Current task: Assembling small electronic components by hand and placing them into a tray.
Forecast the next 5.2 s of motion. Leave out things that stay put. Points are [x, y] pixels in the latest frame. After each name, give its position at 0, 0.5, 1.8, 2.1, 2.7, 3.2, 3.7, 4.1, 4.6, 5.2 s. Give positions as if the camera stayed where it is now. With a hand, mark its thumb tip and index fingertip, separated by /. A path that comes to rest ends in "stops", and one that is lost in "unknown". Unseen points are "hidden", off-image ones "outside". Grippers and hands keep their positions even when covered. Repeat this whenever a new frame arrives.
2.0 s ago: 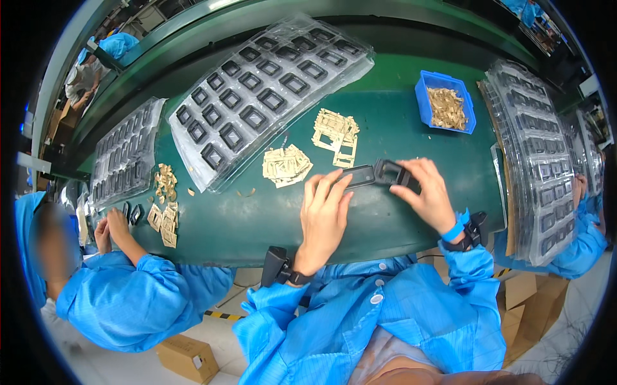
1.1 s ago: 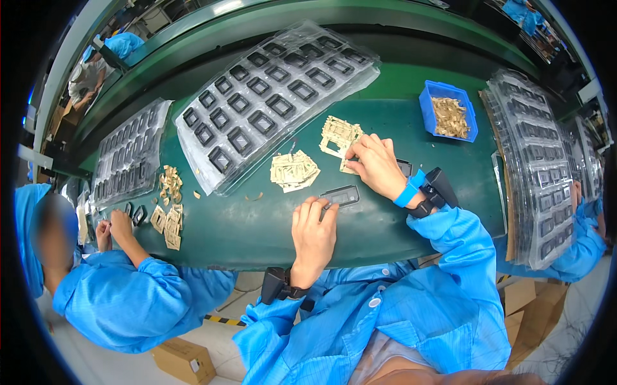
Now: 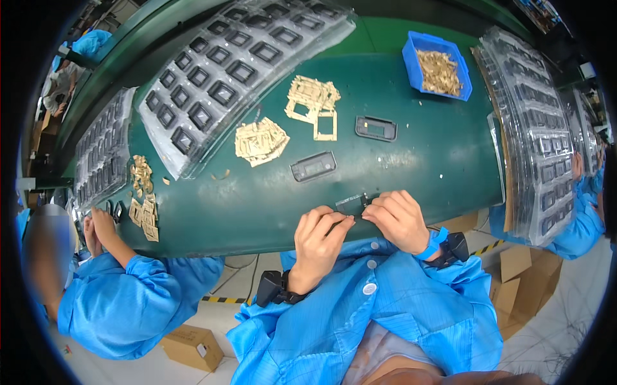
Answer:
adhesive-backed black flex circuit: [351, 203] [352, 210] [352, 211] [353, 212] [355, 215] [353, 216] [355, 208] [347, 201] [350, 192] [342, 195]
left hand: [347, 224]/[349, 218] [344, 227]/[341, 224] [341, 219]/[333, 201] [343, 214]/[342, 208] [338, 236]/[341, 213] [335, 240]/[336, 217] [353, 226]/[356, 213] [349, 215]/[352, 209] [339, 213]/[347, 209] [349, 213]/[352, 207]
right hand: [367, 216]/[370, 211] [367, 218]/[371, 209] [367, 203]/[369, 195] [365, 203]/[368, 198] [381, 216]/[367, 204] [383, 218]/[369, 202] [384, 209]/[372, 196] [361, 210]/[360, 196] [371, 213]/[366, 202] [366, 210]/[366, 199]

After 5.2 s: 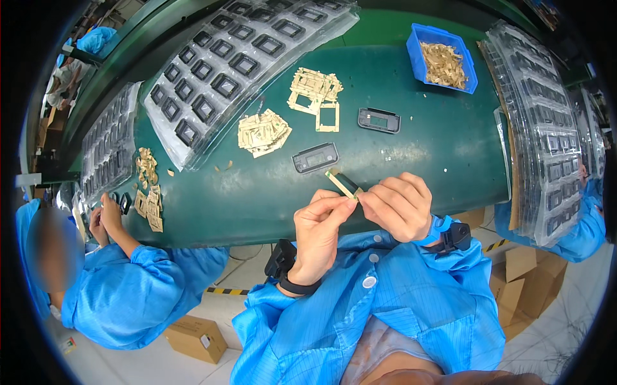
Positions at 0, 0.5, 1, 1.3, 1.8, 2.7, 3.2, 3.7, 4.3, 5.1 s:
adhesive-backed black flex circuit: [343, 185] [343, 196] [343, 195] [346, 199] [346, 195] [350, 194] [342, 214] [357, 217] [355, 213] [359, 171]
left hand: [350, 204]/[353, 197] [351, 208]/[351, 203] [349, 209]/[353, 204] [349, 214]/[354, 210] [348, 208]/[355, 203] [348, 215]/[353, 213] [324, 226]/[332, 231] [341, 218]/[339, 225] [335, 195]/[335, 208] [348, 186]/[356, 182]
right hand: [367, 200]/[366, 189] [364, 201]/[366, 194] [362, 202]/[364, 197] [365, 209]/[367, 204] [366, 208]/[365, 199] [383, 190]/[383, 189] [464, 65]/[460, 56] [370, 195]/[356, 197] [369, 204]/[362, 207] [376, 168]/[372, 161]

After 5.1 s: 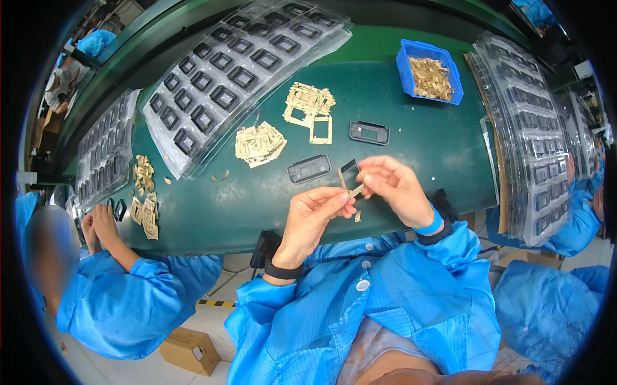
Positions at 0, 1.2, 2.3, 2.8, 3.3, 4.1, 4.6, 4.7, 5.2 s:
black plastic housing: [308, 168] [308, 168] [308, 168] [308, 168] [308, 168] [333, 204] stops
adhesive-backed black flex circuit: [351, 181] [342, 186] [358, 242] [360, 239] [363, 208] [350, 213] stops
left hand: [341, 196]/[348, 191] [334, 204]/[341, 201] [332, 234]/[341, 226] [343, 233]/[352, 226] [314, 198]/[303, 158] [338, 229]/[331, 211] [339, 231]/[340, 213] [339, 231]/[339, 212] [337, 228]/[334, 211]
right hand: [367, 178]/[363, 171] [435, 131]/[438, 133] [445, 93]/[445, 86] [364, 225]/[366, 218] [373, 199]/[375, 200] [361, 203]/[366, 206] stops

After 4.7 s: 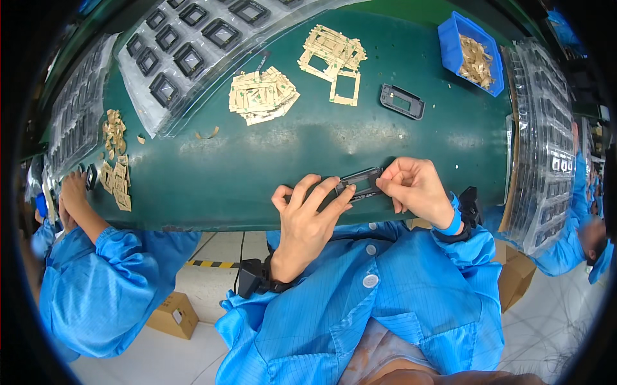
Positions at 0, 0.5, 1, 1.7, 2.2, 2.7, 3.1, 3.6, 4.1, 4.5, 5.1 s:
left hand: [346, 208]/[351, 188] [346, 206]/[346, 186] [344, 207]/[348, 193] [344, 205]/[347, 190] [343, 206]/[344, 184] [343, 206]/[345, 178] [342, 204]/[345, 175] [343, 204]/[345, 180] [341, 205]/[341, 181] [342, 204]/[339, 182] [344, 206]/[346, 196]
right hand: [377, 182]/[382, 185] [378, 181]/[382, 184] [377, 180]/[384, 184] [391, 180]/[394, 168] [377, 195]/[374, 164] [377, 196]/[370, 167] [377, 194]/[372, 167] [384, 188]/[377, 170] [386, 191]/[376, 168] [386, 190]/[375, 168] [387, 199]/[378, 186]

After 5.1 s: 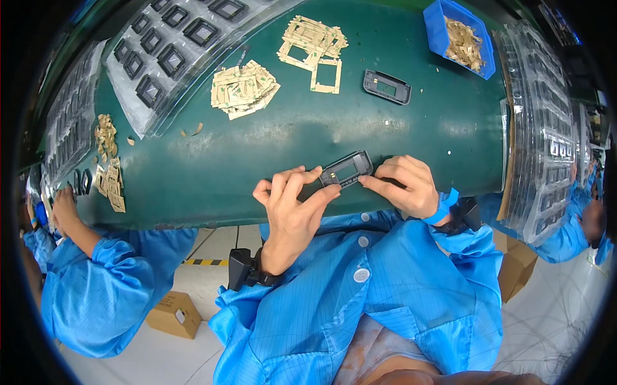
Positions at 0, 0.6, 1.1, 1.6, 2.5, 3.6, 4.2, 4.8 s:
left hand: [333, 197]/[334, 187] [329, 197]/[341, 185] [326, 195]/[344, 184] [312, 196]/[351, 181] [329, 196]/[337, 187] [325, 192]/[340, 169] [333, 190]/[329, 168] [334, 193]/[334, 179]
right hand: [378, 188]/[366, 175] [375, 190]/[359, 177] [381, 186]/[367, 172] [380, 187]/[370, 171] [380, 184]/[371, 171] [367, 182]/[355, 159] [374, 176]/[361, 154] [349, 175]/[340, 168]

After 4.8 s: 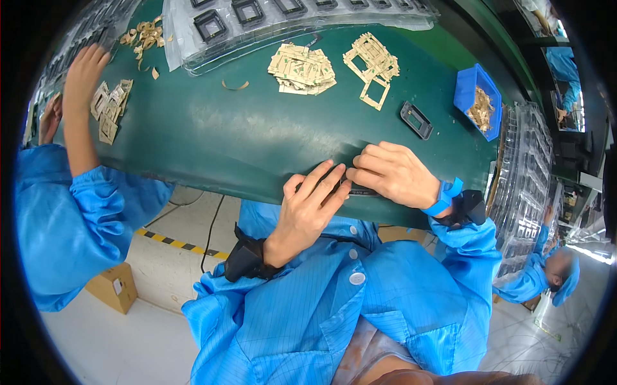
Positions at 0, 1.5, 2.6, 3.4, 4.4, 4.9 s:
thin backing paper strip: hidden [383, 175] [476, 204] stops
left hand: [341, 197]/[346, 184] [342, 197]/[350, 185] [354, 177]/[354, 167] [354, 171]/[353, 166] [339, 169]/[339, 164] [340, 179]/[346, 166]
right hand: [364, 183]/[358, 174] [403, 175]/[404, 173] [364, 182]/[369, 174] unknown

